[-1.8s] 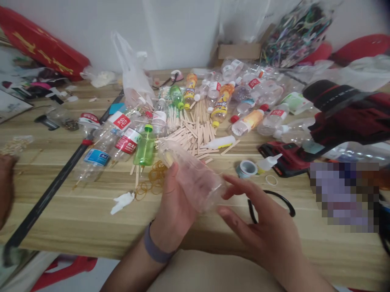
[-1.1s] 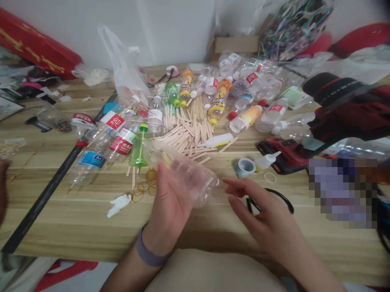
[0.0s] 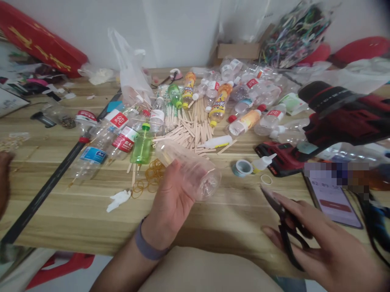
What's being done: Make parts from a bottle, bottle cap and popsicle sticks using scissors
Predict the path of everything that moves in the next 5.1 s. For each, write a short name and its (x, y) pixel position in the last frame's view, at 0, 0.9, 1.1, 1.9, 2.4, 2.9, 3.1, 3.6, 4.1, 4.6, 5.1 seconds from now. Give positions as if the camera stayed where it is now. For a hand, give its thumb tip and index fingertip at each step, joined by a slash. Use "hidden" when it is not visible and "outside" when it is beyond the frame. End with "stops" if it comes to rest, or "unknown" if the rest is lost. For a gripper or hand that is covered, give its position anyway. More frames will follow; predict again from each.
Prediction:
clear unlabeled plastic bottle: (190, 169) (188, 170) (187, 171) (183, 172) (169, 179) (166, 192) (164, 186) (178, 189) (172, 188) (163, 177) (150, 162)
black scissors: (289, 221) (261, 208) (262, 211) (272, 206) stops
white bottle cap: hidden hidden hidden hidden (212, 181) (220, 182) (221, 188) (222, 190) hidden hidden hidden
thin bamboo skewer: (190, 176) (190, 176) (190, 176) (190, 176) (190, 176) (190, 176) (190, 176) (190, 176) (190, 175) (193, 174) (195, 187)
left hand: (179, 158)/(189, 157) (183, 157)/(198, 161) (184, 157)/(195, 159) (171, 162)/(184, 162) (160, 177)/(174, 167) (157, 188)/(169, 173) (155, 185)/(167, 171) (176, 202)/(182, 178) (169, 194)/(173, 180) (164, 190)/(160, 172) (151, 175)/(140, 161)
right hand: (270, 226)/(264, 194) (267, 219)/(247, 191) (263, 218)/(246, 193) (273, 211)/(266, 197) (210, 187)/(211, 173) (219, 182)/(217, 179) (220, 188)/(216, 184) (214, 185)/(210, 179) (188, 170)/(194, 174) (197, 176)/(200, 182) (196, 188)/(202, 199)

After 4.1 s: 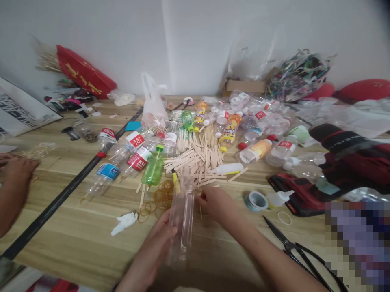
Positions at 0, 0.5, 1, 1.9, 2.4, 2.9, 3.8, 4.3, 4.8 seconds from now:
clear unlabeled plastic bottle: (182, 217) (174, 204) (162, 185) (158, 189) stops
black scissors: (296, 254) (296, 254) (296, 254) (296, 254) (297, 258) (297, 262) (303, 266) (300, 263) (297, 259)
thin bamboo skewer: (200, 203) (203, 202) (206, 219) (178, 208) hidden hidden hidden (167, 220) (167, 220)
left hand: (179, 223)/(183, 207) (174, 219)/(169, 196) (161, 199)/(151, 182) (168, 222)/(175, 206) (177, 207)/(176, 195) (198, 196)/(202, 202) (188, 200)/(188, 202) (145, 216)/(144, 215) (130, 228)/(134, 217)
right hand: (198, 196)/(204, 202) (207, 204)/(210, 212) (207, 219)/(213, 234) (242, 232)/(236, 223) unknown

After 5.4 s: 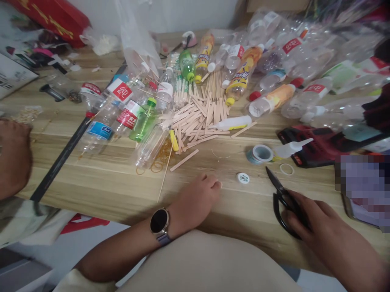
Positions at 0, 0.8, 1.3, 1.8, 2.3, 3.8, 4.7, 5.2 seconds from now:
black scissors: (286, 201) (293, 205) (299, 208) (287, 200) (291, 203) (250, 196) (332, 210) (293, 210)
wooden popsicle stick: (184, 160) (184, 160) (184, 160) (184, 160) (197, 164) (191, 162) (195, 162) (200, 160)
crumpled white tissue: (218, 185) (170, 185) (142, 185) (134, 189) stops
left hand: (214, 192)/(218, 193) (213, 188)/(215, 196) (136, 191)/(143, 182) (177, 165)/(182, 168) (187, 169)/(188, 173) (238, 230)/(248, 234) (203, 168)/(202, 174) (196, 162)/(195, 166)

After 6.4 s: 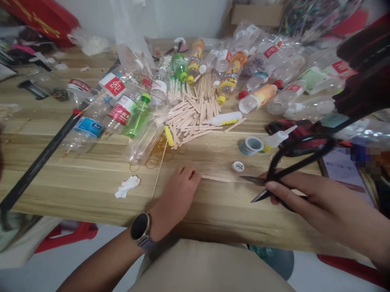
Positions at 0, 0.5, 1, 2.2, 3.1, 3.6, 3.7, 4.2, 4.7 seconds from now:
black scissors: (279, 178) (232, 175) hidden (219, 170) (219, 171) (219, 172) (217, 173) (208, 181) (204, 183)
wooden popsicle stick: (214, 178) (209, 183) (208, 183) (210, 182) (210, 183) (210, 183) (209, 183) (206, 184) (203, 185)
left hand: (193, 181)/(200, 181) (196, 196)/(201, 187) (198, 196)/(201, 187) (204, 205)/(208, 194) (204, 206)/(208, 195) (202, 205)/(206, 196) (200, 205)/(203, 196) (185, 204)/(187, 203) (186, 206)/(188, 207)
right hand: (266, 182)/(272, 200) (226, 176)/(231, 178) unknown

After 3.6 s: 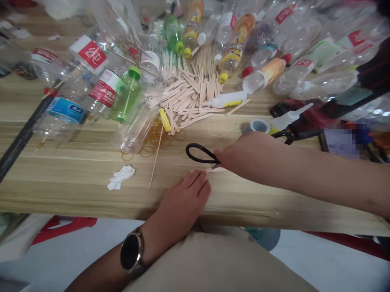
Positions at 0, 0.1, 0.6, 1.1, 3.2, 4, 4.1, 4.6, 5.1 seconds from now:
black scissors: (221, 157) (219, 159) (209, 168) (206, 170) (211, 185) (230, 195) (229, 201) (231, 200) (229, 194)
left hand: (204, 192)/(207, 183) (202, 193)/(205, 183) (187, 193)/(189, 192) (188, 195)/(190, 196) (151, 187)/(156, 200) (200, 180)/(207, 178) unknown
right hand: (235, 156)/(229, 163) (235, 155)/(229, 164) (228, 166)/(226, 173) (219, 163)/(230, 177) (243, 178)/(232, 185) (253, 186)/(238, 192) (256, 192)/(239, 196) (236, 188)/(228, 196) (227, 185)/(224, 193)

